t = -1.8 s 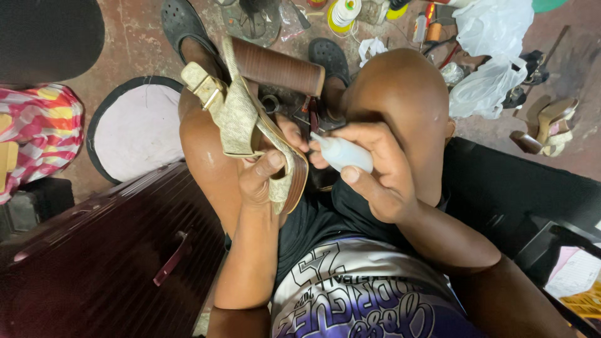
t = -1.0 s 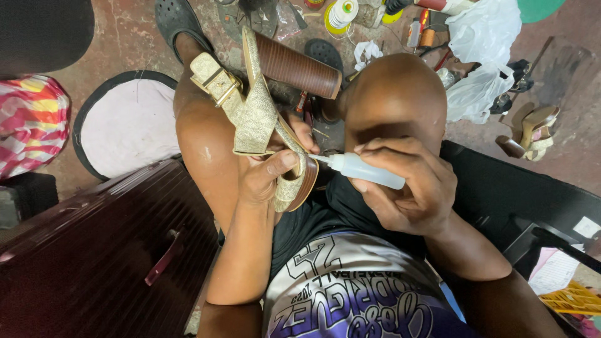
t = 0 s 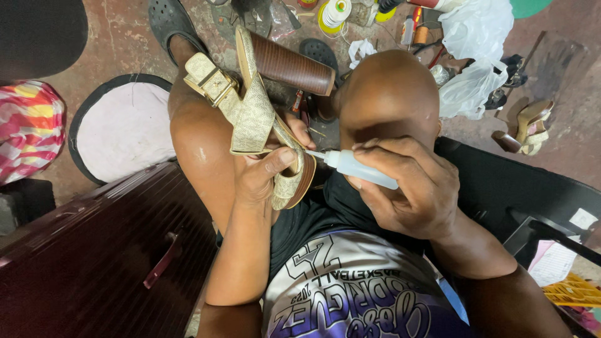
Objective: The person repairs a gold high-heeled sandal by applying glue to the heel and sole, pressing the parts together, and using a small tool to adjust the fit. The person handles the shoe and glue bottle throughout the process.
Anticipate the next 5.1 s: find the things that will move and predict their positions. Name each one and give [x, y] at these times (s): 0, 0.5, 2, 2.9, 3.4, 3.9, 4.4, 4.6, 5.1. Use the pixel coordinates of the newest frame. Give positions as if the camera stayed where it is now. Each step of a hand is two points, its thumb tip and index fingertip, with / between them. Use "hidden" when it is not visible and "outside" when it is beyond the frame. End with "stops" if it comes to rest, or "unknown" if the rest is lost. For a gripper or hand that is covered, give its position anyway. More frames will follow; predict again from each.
gold high-heeled sandal: [261, 115] [263, 115] [264, 115] [232, 118] [221, 76] [236, 89] [251, 119] [269, 138] [270, 130]
translucent plastic glue bottle: [360, 167] [361, 169] [367, 171] [490, 39] [411, 35] [384, 39] stops
left hand: [293, 155]/[292, 127] [293, 153]/[293, 124] [294, 153]/[294, 123] [257, 155]/[239, 107] [251, 115]/[241, 62] [254, 116]/[248, 81] [261, 162]/[282, 102] [285, 176]/[295, 122] [290, 160]/[289, 120]
right hand: [351, 170]/[363, 151] [353, 172]/[363, 152] [360, 171]/[370, 151] [462, 48]/[475, 37] [407, 36]/[419, 35] [395, 45]/[400, 47] [373, 165]/[343, 132] [337, 147]/[301, 143] [319, 150]/[292, 127]

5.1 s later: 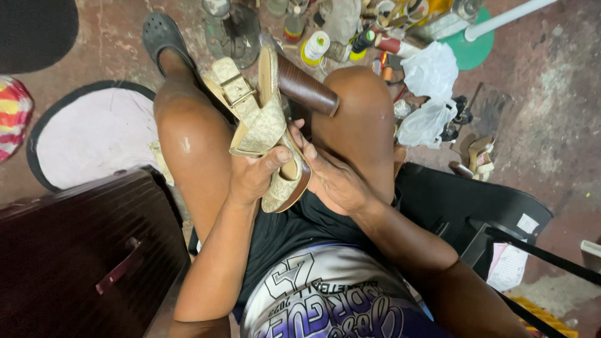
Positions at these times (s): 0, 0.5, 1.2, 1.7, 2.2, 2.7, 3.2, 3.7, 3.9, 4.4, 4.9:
left hand: [287, 152]/[286, 119] [295, 154]/[283, 115] [291, 156]/[286, 135] [293, 158]/[287, 137] [292, 160]/[286, 133] [294, 160]/[288, 138] [293, 160]/[287, 136] [294, 162]/[288, 135] [296, 162]/[291, 143] [296, 154]/[287, 132] [294, 150]/[287, 129]
right hand: [312, 148]/[285, 130] [310, 148]/[283, 140] [301, 154]/[281, 155] [301, 156]/[279, 164] [301, 156]/[280, 158] [303, 155]/[279, 153] [302, 157]/[281, 159] [303, 155]/[280, 152] [303, 155]/[281, 153] [306, 148]/[284, 144] [310, 141]/[282, 144]

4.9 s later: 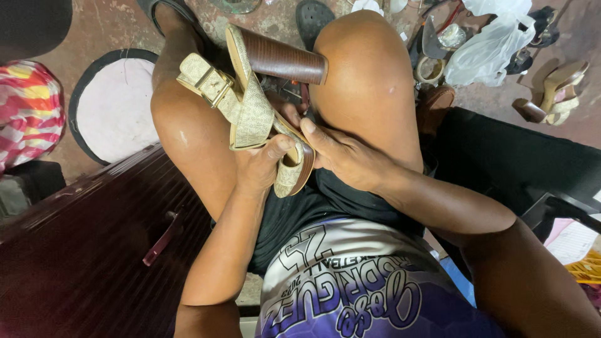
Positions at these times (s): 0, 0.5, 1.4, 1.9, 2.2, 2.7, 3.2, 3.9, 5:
gold high-heeled sandal: [258, 111] [255, 108] [260, 112] [255, 109] [256, 112] [254, 103] [239, 100] [216, 98] [229, 109]
translucent plastic glue bottle: [398, 5] [398, 5] [398, 5] [398, 5] [398, 5] [398, 5] [398, 5] [398, 5] outside
left hand: [290, 140]/[284, 110] [281, 136]/[284, 114] [285, 138]/[288, 110] [273, 136]/[279, 99] [278, 141]/[283, 107] [273, 132]/[281, 109] [268, 135]/[273, 103] [256, 130]/[220, 73] [264, 140]/[263, 109]
right hand: [311, 123]/[283, 122] [310, 126]/[290, 111] [302, 130]/[282, 113] [300, 131]/[275, 113] [302, 137]/[279, 117] [301, 128]/[278, 113] [307, 135]/[280, 129] [482, 105]/[458, 72] outside

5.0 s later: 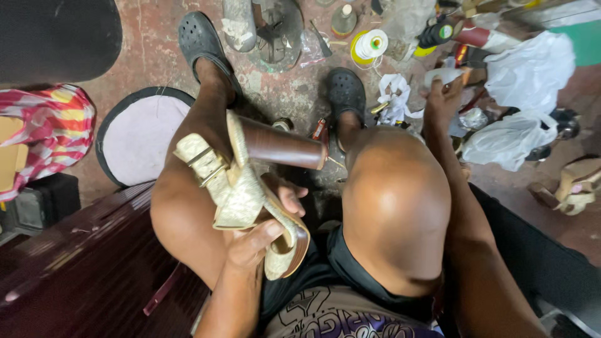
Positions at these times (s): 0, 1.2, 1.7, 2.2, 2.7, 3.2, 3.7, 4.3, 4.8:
gold high-heeled sandal: [249, 192] [262, 209] stops
translucent plastic glue bottle: [441, 78] [342, 294] [338, 293] [338, 298] [335, 302] [335, 299] [335, 305] [333, 299] [338, 304]
left hand: [276, 227]/[280, 194] [284, 248]/[289, 202] [285, 250]/[291, 204] [286, 248]/[290, 201] [285, 250]/[288, 202] [285, 247]/[289, 199] stops
right hand: [440, 74]/[447, 68] [354, 262]/[366, 247] [353, 260]/[361, 252] [356, 263]/[362, 250] [355, 265]/[360, 253] [356, 262]/[358, 253] [356, 267]/[362, 258] [352, 262]/[357, 252] [359, 267]/[367, 252]

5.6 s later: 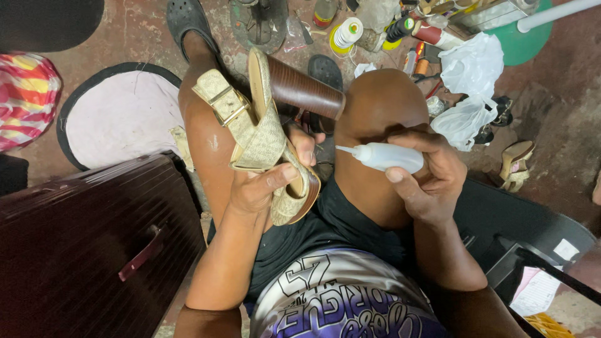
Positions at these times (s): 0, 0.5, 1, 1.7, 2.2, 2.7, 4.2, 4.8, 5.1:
translucent plastic glue bottle: [387, 157] [388, 164] [384, 166] [371, 174] [367, 179] [368, 182] [367, 182] [375, 183] [369, 182]
left hand: [293, 173]/[297, 142] [299, 163]/[298, 133] [299, 164]/[298, 137] [294, 172]/[301, 123] [295, 174]/[304, 129] [296, 171]/[304, 128] [295, 173]/[305, 133] stops
right hand: [392, 169]/[399, 142] [394, 176]/[401, 149] [389, 178]/[398, 150] [372, 185]/[385, 158] [366, 185]/[379, 163] [367, 186]/[379, 167] [363, 187]/[377, 168] [372, 189]/[388, 168] [368, 187]/[382, 167]

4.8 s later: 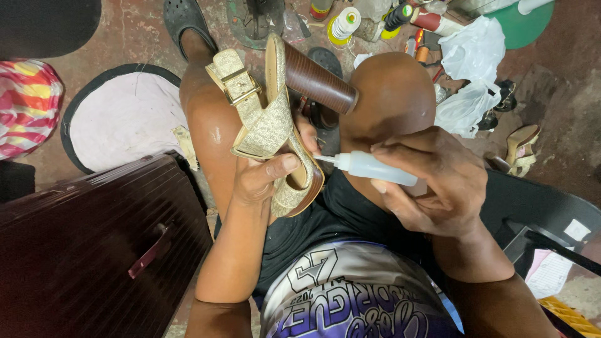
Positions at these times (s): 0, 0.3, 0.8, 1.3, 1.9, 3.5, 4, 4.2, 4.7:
gold high-heeled sandal: [272, 124] [273, 124] [269, 126] [267, 129] [221, 122] [290, 104] [201, 143] [206, 146] [198, 141]
translucent plastic glue bottle: [374, 167] [368, 167] [383, 154] [390, 143] [462, 53] hidden hidden hidden hidden
left hand: [293, 162]/[302, 125] [294, 163]/[303, 123] [295, 164]/[300, 126] [295, 161]/[294, 132] [262, 153]/[230, 95] [328, 147]/[320, 113] [249, 168]/[241, 132] [250, 172]/[234, 128] [242, 172]/[205, 97]
right hand: [372, 174]/[386, 151] [367, 172]/[380, 150] [384, 164]/[396, 137] [399, 155]/[405, 130] [462, 57]/[465, 45] [486, 118]/[501, 84] [272, 224]/[281, 144] [265, 232]/[281, 151] [262, 229]/[271, 156]

